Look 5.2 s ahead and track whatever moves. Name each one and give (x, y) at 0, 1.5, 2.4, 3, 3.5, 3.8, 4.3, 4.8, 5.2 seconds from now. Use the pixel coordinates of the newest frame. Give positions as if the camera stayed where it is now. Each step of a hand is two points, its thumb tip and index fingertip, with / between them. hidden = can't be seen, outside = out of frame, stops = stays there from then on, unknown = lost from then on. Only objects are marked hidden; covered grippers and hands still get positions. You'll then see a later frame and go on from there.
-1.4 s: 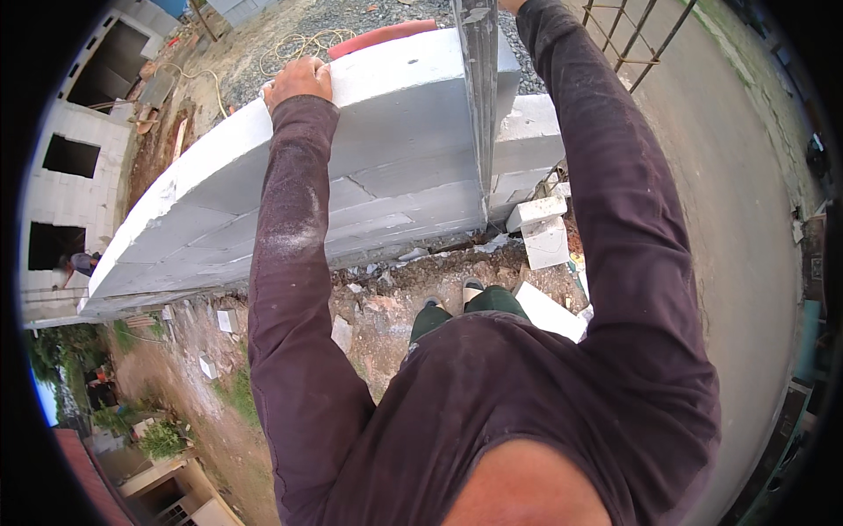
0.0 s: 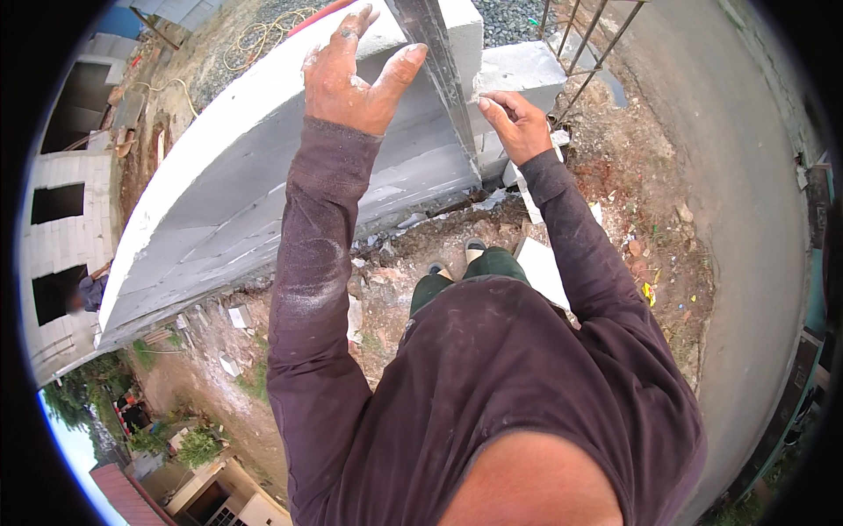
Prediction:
long gray metal bar: (441, 72) (441, 72) (441, 72) (441, 72) (496, 141) (503, 141) (510, 143) (529, 149) (556, 205)
left hand: (414, 48)/(373, 15) (385, 242)/(376, 231) (482, 184)/(475, 168) (456, 188)/(467, 189) (439, 200)/(446, 200) (446, 199)/(452, 199) (446, 200)/(451, 198) (453, 201)/(458, 201) (447, 206)/(452, 206)
right hand: (486, 107)/(486, 103) (486, 238)/(492, 233) (478, 167)/(481, 172) (473, 195)/(480, 193) (477, 167)/(492, 165) (476, 167)/(491, 165) (481, 168)/(494, 164) (489, 174)/(500, 169) (523, 200)/(532, 200)

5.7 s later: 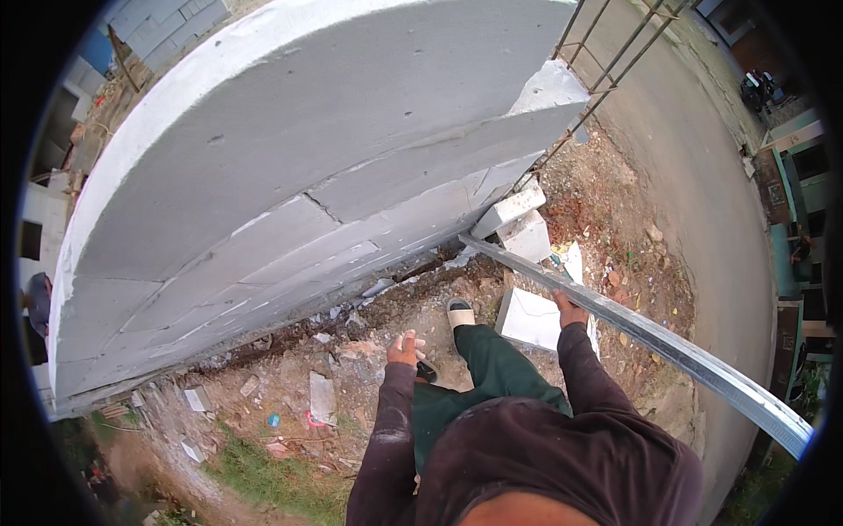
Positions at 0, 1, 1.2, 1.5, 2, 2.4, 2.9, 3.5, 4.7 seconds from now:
long gray metal bar: (613, 313) (663, 284) (649, 272) (573, 280) (183, 436) (134, 474) (156, 449) (252, 392) (457, 310)
left hand: (409, 333)/(412, 337) (369, 430)/(365, 421) (367, 445)/(364, 438) (357, 461)/(356, 452) (382, 520)/(381, 515) outside (362, 511)/(365, 509) (326, 511)/(327, 511) (289, 489)/(290, 489)
right hand: (557, 291)/(568, 287) (663, 285)/(668, 277) (650, 273)/(653, 260) (525, 315)/(528, 279) (252, 401)/(247, 387) (205, 443)/(198, 430) (177, 420)/(174, 409) (233, 398)/(247, 390) (432, 324)/(458, 325)

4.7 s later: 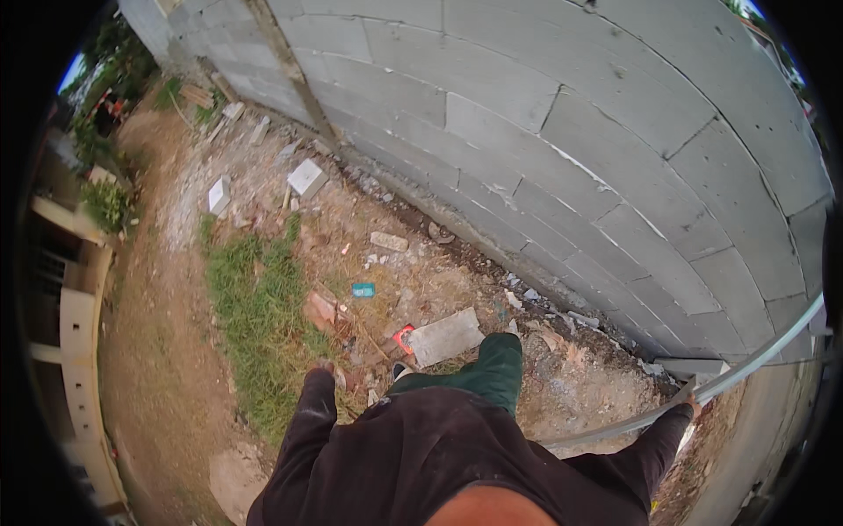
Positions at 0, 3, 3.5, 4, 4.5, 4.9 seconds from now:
long gray metal bar: (698, 394) (279, 139) hidden hidden hidden hidden
hatchet with wooden handle: (287, 197) (287, 197) (300, 191) (285, 175) (255, 135) hidden
left hand: (331, 368)/(325, 366) (189, 161)/(187, 166) (171, 206)/(167, 210) (176, 210)/(176, 212) (184, 195)/(185, 200) (193, 175)/(193, 181)
right hand: (690, 389)/(690, 404) (258, 188)/(264, 195) (292, 199)/(299, 199) (276, 181)/(286, 181) (247, 142)/(256, 141) (247, 116)/(256, 113)

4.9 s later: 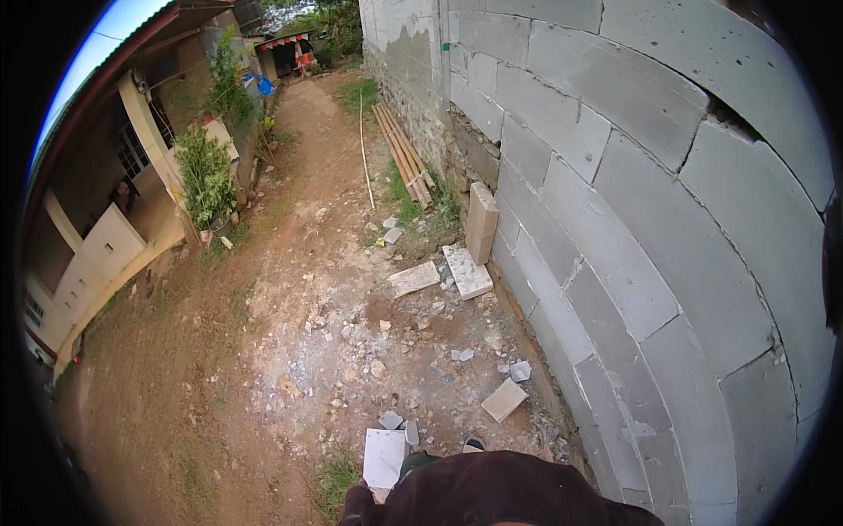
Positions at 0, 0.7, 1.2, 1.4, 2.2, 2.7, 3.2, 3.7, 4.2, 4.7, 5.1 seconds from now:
hatchet with wooden handle: hidden hidden hidden (474, 215) (463, 100) outside (490, 10) (457, 113) stops
left hand: (368, 482)/(361, 484) (329, 355)/(329, 357) (367, 229)/(365, 232) (358, 239)/(357, 242) (418, 25)/(418, 24) outside outside (443, 63)/(441, 63) (446, 65)/(444, 65) (447, 65)/(446, 64) (440, 71)/(439, 72)
right hand: (544, 464)/(556, 461) (496, 354)/(511, 359) (472, 279)/(485, 285) (463, 210)/(473, 213) (442, 83)/(447, 85) (448, 2)/outside (443, 13)/(452, 13) (436, 98)/(439, 101) stops

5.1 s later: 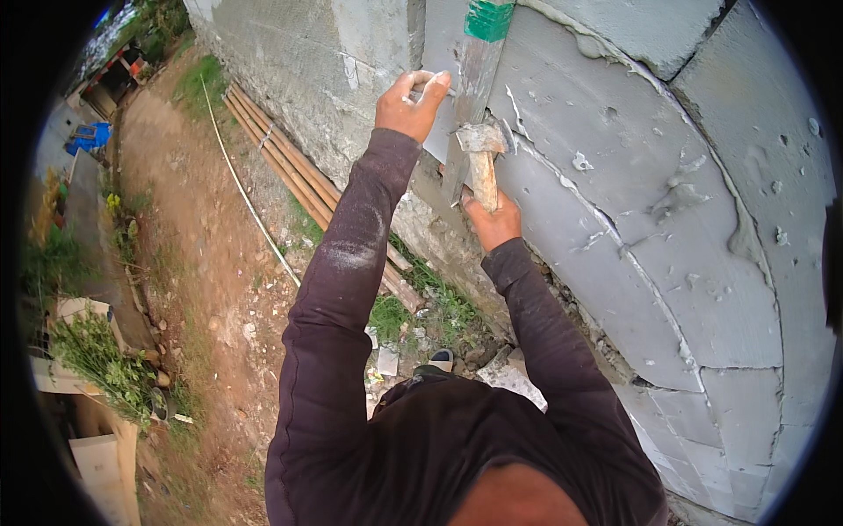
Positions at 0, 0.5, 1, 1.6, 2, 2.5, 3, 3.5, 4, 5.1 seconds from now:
hatchet with wooden handle: (483, 172) (517, 268) (528, 311) (533, 331) (542, 355) (510, 295) (456, 214) (459, 215) (465, 255) (468, 226)
metal bar with green tape: (487, 21) (487, 21) (487, 21) (487, 21) (487, 21) (487, 21) (472, 24) (465, 26) (451, 22) (454, 21)
left hand: (453, 90)/(435, 84) (444, 136)/(437, 136) (441, 132)/(436, 133) (442, 131)/(436, 135) (439, 124)/(432, 131) (451, 133)/(434, 131) (466, 141)/(436, 127) (465, 143)/(441, 128) (458, 163)/(424, 142) (478, 103)/(435, 82)
right hand: (466, 205)/(474, 196) (503, 291)/(506, 287) (515, 332)/(520, 327) (526, 352)/(531, 349) (536, 375)/(544, 369) (501, 320)/(511, 314) (448, 228)/(450, 226) (443, 229)/(445, 225) (457, 271)/(468, 263) (446, 228)/(449, 225)

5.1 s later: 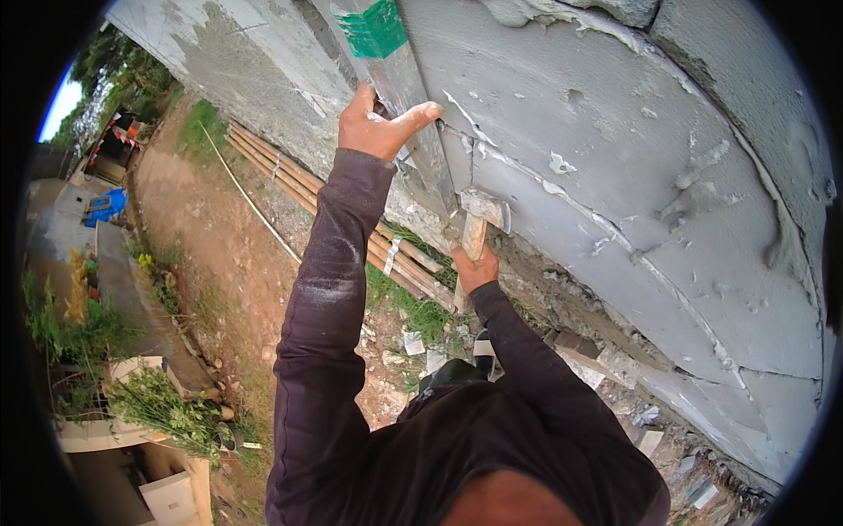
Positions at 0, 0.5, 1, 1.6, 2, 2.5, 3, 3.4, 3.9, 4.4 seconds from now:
hatchet with wooden handle: (476, 234) (461, 232) (468, 236) (470, 240) (473, 243) (492, 219) (478, 210) (524, 241) (540, 286) (538, 299)
metal bar with green tape: (373, 30) (369, 29) (357, 38) (357, 39) (362, 36) (357, 36) (360, 38) (379, 46) (372, 35) (372, 35)
left hand: (436, 113)/(386, 100) (433, 105)/(403, 88) (423, 111)/(404, 105) (420, 112)/(399, 100) (423, 100)/(407, 96) (416, 109)/(398, 102) (424, 104)/(409, 94) (421, 123)/(398, 105) (450, 173)/(420, 173) (406, 152)/(411, 160)
right hand: (451, 242)/(456, 237) (448, 249)/(455, 241) (451, 251)/(457, 239) (451, 253)/(458, 243) (466, 263)/(479, 252) (484, 238)/(502, 225) (471, 228)/(491, 216) (519, 262)/(517, 258) (536, 307)/(539, 307) (536, 318)/(541, 318)

